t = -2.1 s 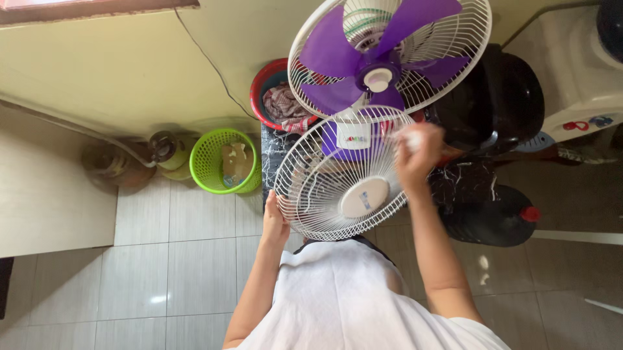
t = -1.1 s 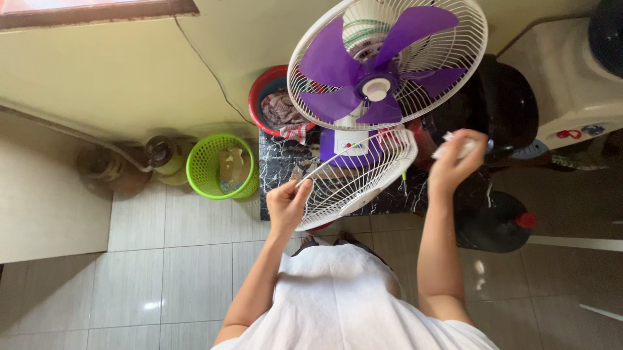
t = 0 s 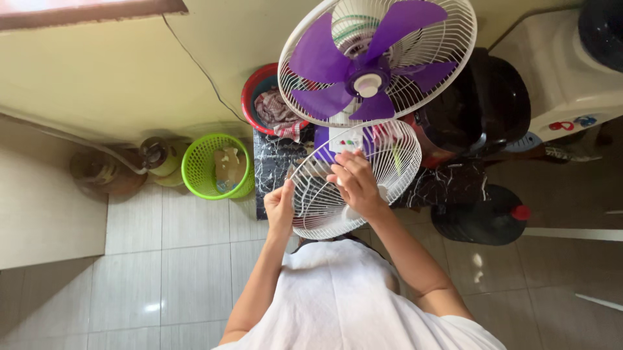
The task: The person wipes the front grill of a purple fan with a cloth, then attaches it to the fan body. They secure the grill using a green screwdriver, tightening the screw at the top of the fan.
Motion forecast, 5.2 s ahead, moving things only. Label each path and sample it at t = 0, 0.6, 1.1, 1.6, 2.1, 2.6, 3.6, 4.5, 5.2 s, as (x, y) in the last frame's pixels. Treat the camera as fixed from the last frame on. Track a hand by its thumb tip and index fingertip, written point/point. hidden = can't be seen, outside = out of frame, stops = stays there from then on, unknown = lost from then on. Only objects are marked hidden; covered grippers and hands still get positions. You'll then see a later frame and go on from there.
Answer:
white wire front fan grill: (354, 180) (351, 182) (345, 187) (347, 185) (358, 185) (348, 182) (304, 180) (292, 183) (295, 186)
white wiping cloth: (349, 157) (375, 138) (395, 127) (384, 132) (387, 148) (392, 157) (378, 157) (374, 152) (394, 157)
pink plastic wipes packet: (384, 137) (384, 137) (384, 137) (384, 137) (384, 137) (384, 137) (384, 137) (366, 158) (371, 166)
left hand: (288, 184)/(292, 204) (277, 187)/(285, 201) (272, 192)/(280, 204) (330, 185)/(303, 189) (293, 173)/(296, 193) (279, 179)/(285, 195) (236, 210)/(249, 222) (235, 219)/(251, 232) (239, 220)/(252, 233)
right hand: (326, 176)/(333, 170) (342, 159)/(356, 142) (395, 132)/(398, 151) (367, 131)/(375, 133) (363, 150)/(368, 146) (376, 159)/(388, 150) (367, 155)/(375, 141) (372, 159)/(375, 151) (369, 170)/(369, 166)

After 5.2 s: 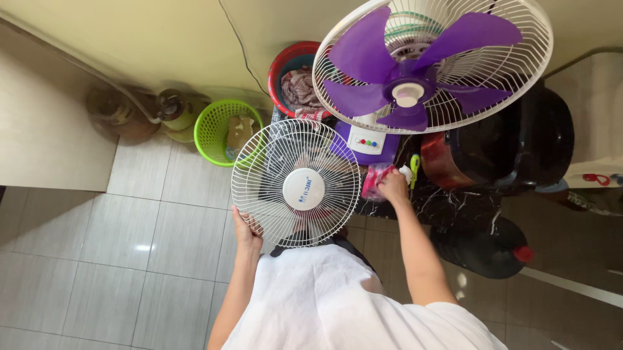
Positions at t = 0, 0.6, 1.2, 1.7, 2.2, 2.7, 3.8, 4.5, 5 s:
white wire front fan grill: (296, 183) (302, 186) (311, 187) (333, 203) (327, 194) (341, 194) (339, 168) (399, 139) (425, 91)
white wiping cloth: (404, 174) (356, 175) (316, 199) (345, 168) (331, 162) (326, 185) (396, 178) (443, 180) (443, 180)
pink plastic wipes packet: (378, 181) (407, 146) stops
left hand: (232, 206)/(242, 223) (238, 205)/(254, 206) (240, 193)/(250, 203) (269, 191)/(273, 210) (275, 184)/(275, 206) (269, 181)/(278, 196) (248, 178)/(268, 181) (296, 141)/(313, 140) (314, 127)/(313, 101)
right hand: (374, 181)/(376, 178) (359, 177)/(363, 171) (318, 214)/(312, 203) (343, 177)/(333, 169) (329, 175)/(318, 169) (332, 191)/(331, 183) (381, 167)/(401, 155) (495, 182)/(474, 157) (525, 132)/(518, 107)

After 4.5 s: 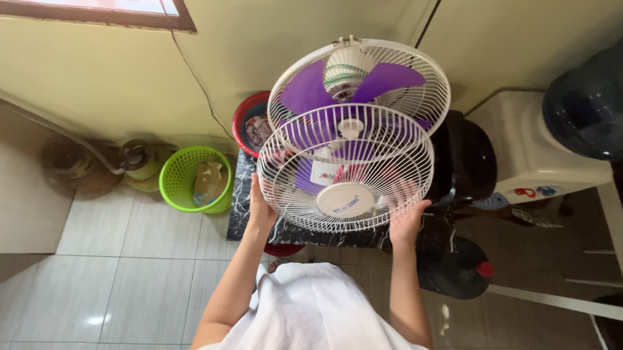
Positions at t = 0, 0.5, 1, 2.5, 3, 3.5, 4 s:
white wire front fan grill: (346, 169) (359, 127) (363, 109) (360, 105) (363, 102) (363, 102) (367, 105)
left hand: (254, 175)/(270, 174) (266, 161)/(266, 139) (277, 138)/(268, 116) (273, 125)/(272, 105) (270, 122)/(272, 101) (274, 120)/(274, 102) (271, 117)/(275, 107)
right hand: (429, 202)/(413, 183) (441, 157)/(436, 138) (441, 140)/(438, 125) (436, 140)/(434, 121) (436, 136)/(437, 121) (441, 127)/(444, 110) (444, 127)/(447, 112)

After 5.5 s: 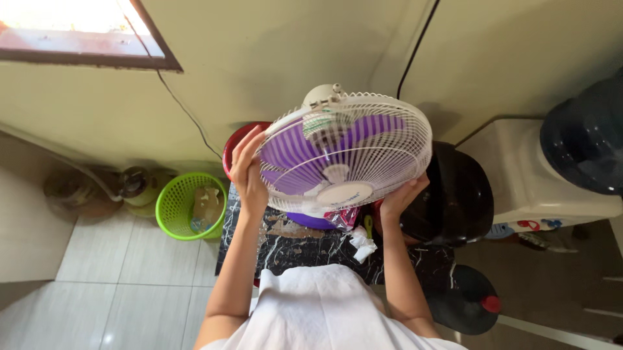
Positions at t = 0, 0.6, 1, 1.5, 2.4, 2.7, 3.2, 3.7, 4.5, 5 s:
left hand: (253, 159)/(262, 134) (254, 155)/(262, 130) (267, 156)/(272, 127) (269, 153)/(275, 131) (259, 149)/(265, 130) (258, 143)/(261, 131) (270, 147)/(262, 134) (278, 137)/(276, 123) (229, 162)/(234, 159) (302, 181)/(277, 158)
right hand: (416, 179)/(416, 163) (414, 176)/(413, 166) (420, 178)/(415, 169) (420, 179)/(415, 170) (416, 174)/(414, 169) (421, 170)/(420, 165) (431, 167)/(414, 153) (437, 167)/(423, 144) (420, 165)/(425, 152) (421, 168)/(429, 149)

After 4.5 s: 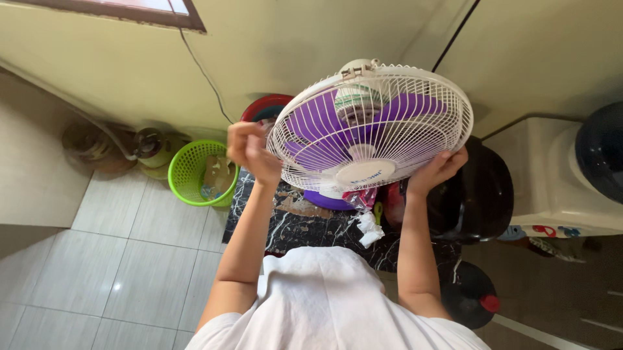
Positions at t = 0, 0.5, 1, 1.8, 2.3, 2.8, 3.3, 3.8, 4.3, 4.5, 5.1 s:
white wire front fan grill: (369, 132) (373, 136) (371, 134) (372, 148) (391, 142) (388, 139) (388, 137) (383, 136) (386, 180) (389, 194) (381, 138)
left hand: (253, 131)/(257, 129) (325, 158)/(303, 132) (306, 154)/(274, 137) (286, 173)/(274, 155) (292, 169)/(281, 168) (328, 183)/(327, 179) (324, 186)/(322, 179) (320, 181)/(322, 178) (315, 182)/(316, 175) (314, 179)/(319, 172) (308, 173)/(310, 168)
right hand: (446, 155)/(453, 142) (447, 158)/(457, 140) (453, 170)/(453, 147) (420, 187)/(426, 166) (439, 195)/(425, 169) (436, 191)/(421, 167) (437, 188)/(423, 164) (438, 188)/(429, 163) (419, 172)/(433, 162) (410, 184)/(428, 166) (450, 163)/(478, 129)

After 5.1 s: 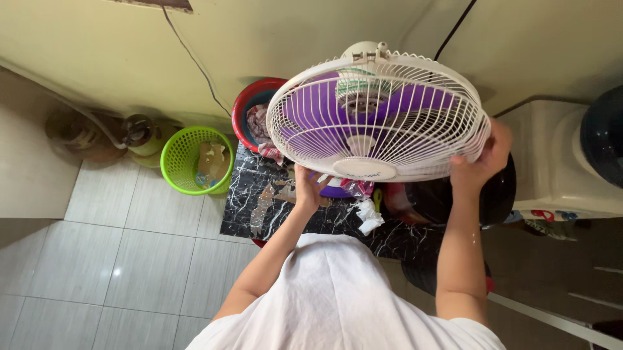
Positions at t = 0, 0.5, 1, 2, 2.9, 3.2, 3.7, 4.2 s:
left hand: (303, 164)/(306, 157) (300, 164)/(318, 153) (298, 163)/(326, 156) (299, 169)/(324, 159) (305, 170)/(319, 162) stops
right hand: (453, 160)/(484, 122) (450, 151)/(489, 109) (451, 148)/(486, 110) (439, 139)/(473, 95) (447, 142)/(471, 100) (449, 134)/(470, 96) (450, 124)/(468, 88) (432, 115)/(447, 75)

